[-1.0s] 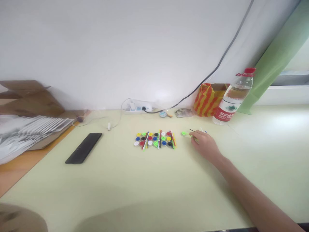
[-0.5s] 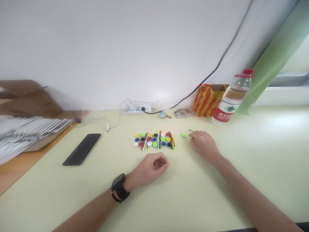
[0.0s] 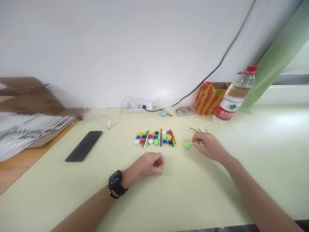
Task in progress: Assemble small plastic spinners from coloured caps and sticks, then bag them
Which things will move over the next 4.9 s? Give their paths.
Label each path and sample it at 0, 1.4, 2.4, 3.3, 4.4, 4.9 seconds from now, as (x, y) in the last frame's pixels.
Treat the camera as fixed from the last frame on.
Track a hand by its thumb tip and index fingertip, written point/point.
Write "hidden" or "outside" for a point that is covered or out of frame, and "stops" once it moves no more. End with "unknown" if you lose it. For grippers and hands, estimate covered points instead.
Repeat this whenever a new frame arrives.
green plastic spinner: (188, 146) (167, 156) (165, 153) (169, 159) (167, 156) (167, 156)
left hand: (158, 170)/(160, 169) (169, 160)/(171, 155) (166, 159)/(160, 158) (168, 163)/(167, 157) (167, 159)/(166, 154) (165, 157)/(165, 151)
right hand: (197, 143)/(196, 146) (172, 157)/(171, 157) (172, 157)/(170, 152) (176, 148)/(175, 147) (169, 161)/(171, 157) (176, 154)/(179, 168)

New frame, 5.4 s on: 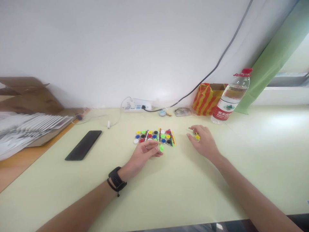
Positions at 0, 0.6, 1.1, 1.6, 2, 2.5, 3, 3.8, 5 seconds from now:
green plastic spinner: (162, 148) (157, 141) (154, 146) (154, 150) (161, 160) (162, 161) (160, 161) (160, 167) (160, 166)
black plastic spinner: (195, 132) (193, 133) (190, 134) (168, 162) (169, 164) (168, 165) stops
yellow plastic spinner: (197, 137) (195, 134) (187, 146) (172, 167) (174, 173) stops
left hand: (160, 148)/(161, 145) (140, 130)/(155, 138) (157, 145)/(158, 142) (160, 149)/(159, 151) (167, 162)/(168, 155) (169, 173)/(171, 159) (166, 169)/(171, 155) (173, 186)/(176, 159) (171, 171)/(173, 164)
right hand: (189, 135)/(190, 131) (192, 136)/(190, 133) (188, 137)/(186, 135) (172, 173)/(169, 158) (181, 175)/(184, 162) (179, 176)/(177, 163) (179, 167)/(172, 162) (182, 167)/(178, 163) (180, 172)/(175, 161)

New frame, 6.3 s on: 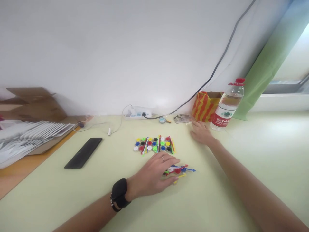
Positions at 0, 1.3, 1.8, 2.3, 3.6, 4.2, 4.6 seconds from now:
small clear plastic bag: hidden (174, 135) (179, 141) (159, 128) (156, 133) (156, 136) (157, 140)
left hand: (177, 179)/(183, 165) (172, 127)/(171, 125) (163, 130)/(163, 124) (149, 118)/(148, 119) (161, 129)/(165, 126) (165, 126)/(174, 123) (169, 133)/(178, 127)
right hand: (192, 132)/(191, 125) (177, 130)/(174, 122) (174, 124)/(171, 120) (173, 136)/(165, 116) (165, 126)/(163, 119) (164, 133)/(157, 132) (165, 156)/(150, 139)

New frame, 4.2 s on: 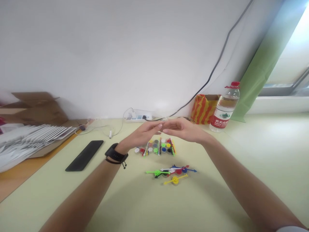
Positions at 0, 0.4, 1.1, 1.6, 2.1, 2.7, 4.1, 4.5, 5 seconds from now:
green plastic spinner: (157, 173) (157, 173) (157, 173) (157, 173) (157, 173) (157, 173) (160, 153) (174, 118) (164, 127)
small clear plastic bag: (157, 136) (158, 139) (156, 147) (155, 144) (162, 131) (159, 132) (154, 132) stops
left hand: (166, 126)/(174, 123) (170, 132)/(178, 127) (160, 142)/(171, 144) (154, 136)/(164, 144) (171, 145)/(168, 117) (155, 143)/(156, 124) (152, 138)/(156, 125) (153, 138)/(159, 127) (157, 134)/(165, 128)
right hand: (165, 132)/(159, 132) (167, 155)/(152, 139) (171, 158)/(155, 149) (175, 154)/(157, 138) (172, 114)/(163, 128) (166, 125)/(171, 129) (170, 148)/(167, 150) (181, 112)/(180, 113) (171, 122)/(169, 121)

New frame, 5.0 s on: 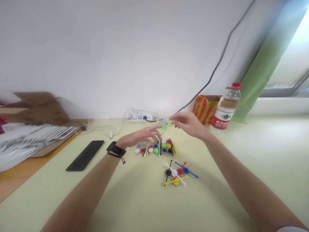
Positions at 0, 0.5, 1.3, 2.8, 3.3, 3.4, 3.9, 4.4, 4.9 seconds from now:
green plastic spinner: (165, 127) (149, 141) (148, 141) hidden hidden hidden hidden hidden hidden
white plastic spinner: (174, 173) (174, 173) (174, 172) (167, 132) (163, 131) (162, 132) (159, 133) (155, 138) (152, 138)
left hand: (158, 134)/(166, 128) (157, 134)/(162, 127) (155, 133)/(161, 128) (160, 138)/(167, 130) (163, 138)/(170, 130) (164, 138)/(169, 131) (163, 135)/(170, 129) (160, 132)/(168, 127) (155, 129)/(164, 127)
right hand: (172, 122)/(170, 122) (173, 134)/(173, 136) (169, 166)/(170, 165) (172, 125)/(172, 125) (170, 125)/(168, 125) (170, 126)/(168, 126) (171, 115)/(168, 126) (175, 117)/(176, 127) (176, 131)/(182, 137)

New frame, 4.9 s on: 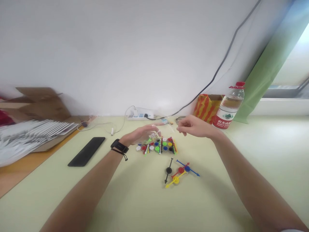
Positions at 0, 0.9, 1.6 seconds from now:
black plastic spinner: (169, 170) (163, 153) (176, 123)
left hand: (157, 127)/(165, 125) (152, 116)/(162, 127) (158, 121)/(168, 133)
right hand: (177, 130)/(183, 135) (171, 151)/(168, 153) (183, 123)/(181, 125)

